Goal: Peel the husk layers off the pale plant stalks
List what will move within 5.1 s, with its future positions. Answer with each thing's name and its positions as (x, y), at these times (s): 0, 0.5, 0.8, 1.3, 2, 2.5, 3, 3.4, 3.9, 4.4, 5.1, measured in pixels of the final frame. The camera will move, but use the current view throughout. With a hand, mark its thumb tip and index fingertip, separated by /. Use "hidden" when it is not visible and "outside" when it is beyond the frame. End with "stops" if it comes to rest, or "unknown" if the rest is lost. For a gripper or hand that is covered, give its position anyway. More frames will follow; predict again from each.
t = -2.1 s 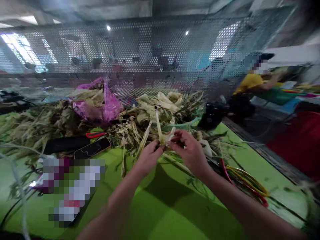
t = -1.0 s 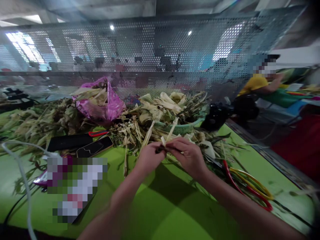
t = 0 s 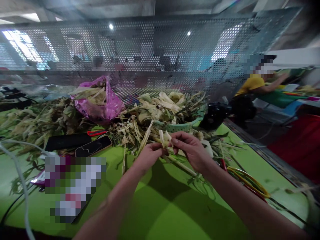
pale plant stalk with loose husk strips: (166, 145) (164, 147) (164, 149) (163, 149) (157, 142) (154, 141) (162, 144) (159, 144) (164, 147) (168, 147) (173, 151)
left hand: (167, 152)/(170, 153) (164, 151)/(163, 154) (166, 156)/(163, 159) (166, 157)/(164, 160) (156, 137)/(156, 137) (153, 135)/(156, 137) (164, 138)/(162, 146) (157, 134)/(158, 143) (164, 139)/(167, 150) unknown
right hand: (172, 140)/(172, 140) (169, 147)/(170, 150) (166, 151)/(167, 155) (168, 152)/(162, 154) (159, 150)/(159, 147) (161, 162)/(160, 164) (166, 142)/(171, 150) (168, 142)/(173, 149) (167, 142)/(167, 145) (173, 137)/(173, 133) (170, 142)/(172, 145)

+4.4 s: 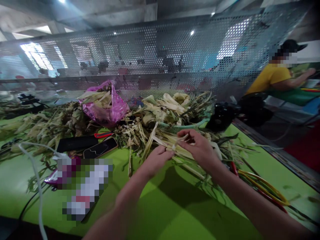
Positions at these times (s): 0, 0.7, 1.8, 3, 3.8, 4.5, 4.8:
pale plant stalk with loose husk strips: (174, 149) (179, 153) (176, 147) (168, 145) (165, 145) (168, 144) (170, 145)
right hand: (178, 139)/(178, 135) (176, 143)/(178, 146) (177, 138)/(180, 141) (168, 151)/(172, 156) (171, 151)/(173, 151) (174, 143)/(174, 147) (174, 143)/(172, 145)

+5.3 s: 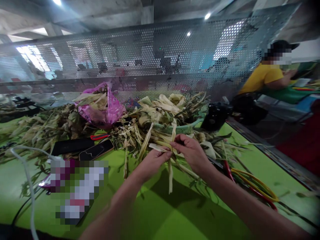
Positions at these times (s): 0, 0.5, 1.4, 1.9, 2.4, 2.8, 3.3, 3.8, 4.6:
pale plant stalk with loose husk strips: (171, 149) (165, 151) (162, 145) (163, 146) (163, 144) (162, 145) (164, 144) (164, 149) (159, 146)
right hand: (170, 142)/(174, 146) (168, 148)/(167, 146) (169, 143)/(168, 144) (169, 143)/(171, 147) (164, 147)/(167, 151) (165, 146)/(170, 148) (168, 144)/(167, 146) (167, 146)/(168, 146) (161, 155)/(161, 161)

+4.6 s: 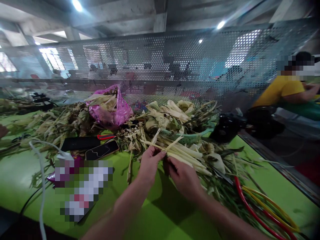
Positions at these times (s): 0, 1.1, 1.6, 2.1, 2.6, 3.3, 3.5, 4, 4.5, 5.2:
pale plant stalk with loose husk strips: (166, 153) (171, 155) (173, 155) (170, 159) (169, 153) (164, 149) (164, 150) (162, 152) (166, 154) (167, 153)
left hand: (167, 151)/(165, 150) (177, 156)/(178, 153) (176, 155)/(178, 152) unknown
right hand: (167, 162)/(167, 169) (176, 151)/(176, 157) (176, 151)/(175, 153) (174, 156)/(175, 157) (175, 153)/(176, 155) (181, 149)/(185, 146) (171, 158)/(173, 160) (170, 158)/(169, 154) (170, 158)/(170, 159) (174, 155)/(176, 150)

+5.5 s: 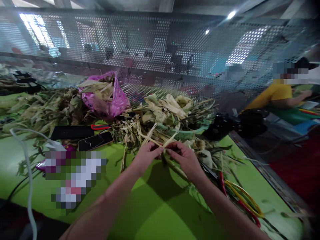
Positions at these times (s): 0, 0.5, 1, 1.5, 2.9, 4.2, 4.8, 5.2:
pale plant stalk with loose husk strips: (164, 149) (169, 156) (161, 149) (157, 149) (157, 148) (163, 152) (166, 152) (166, 154)
left hand: (166, 147)/(165, 148) (175, 158)/(176, 154) (162, 145)/(159, 146) (163, 146)/(160, 146) (161, 149)/(159, 149) (165, 151)/(165, 154) (166, 153)/(165, 162) (166, 155)/(167, 164)
right hand: (168, 149)/(167, 148) (171, 147)/(171, 150) (168, 149)/(168, 150) (157, 166)/(148, 163) (166, 155)/(163, 153) (169, 149)/(169, 149) (167, 153)/(168, 149) (169, 151)/(169, 148)

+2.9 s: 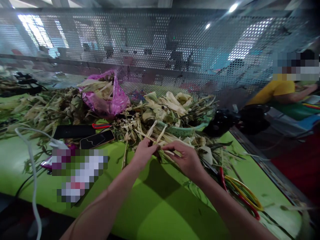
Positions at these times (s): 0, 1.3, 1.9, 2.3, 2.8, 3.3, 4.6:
pale plant stalk with loose husk strips: (158, 145) (163, 149) (166, 149) (166, 151) (162, 153) stops
left hand: (161, 146)/(159, 146) (165, 148)/(166, 151) (166, 150)/(165, 158) (166, 151)/(168, 160) (164, 148)/(163, 155) (160, 152)/(166, 151) (166, 158)/(170, 156)
right hand: (166, 152)/(163, 149) (169, 146)/(169, 146) (167, 150)/(168, 146) (169, 147)/(169, 144) (168, 151)/(168, 152) (172, 151)/(173, 154) (171, 151)/(161, 149)

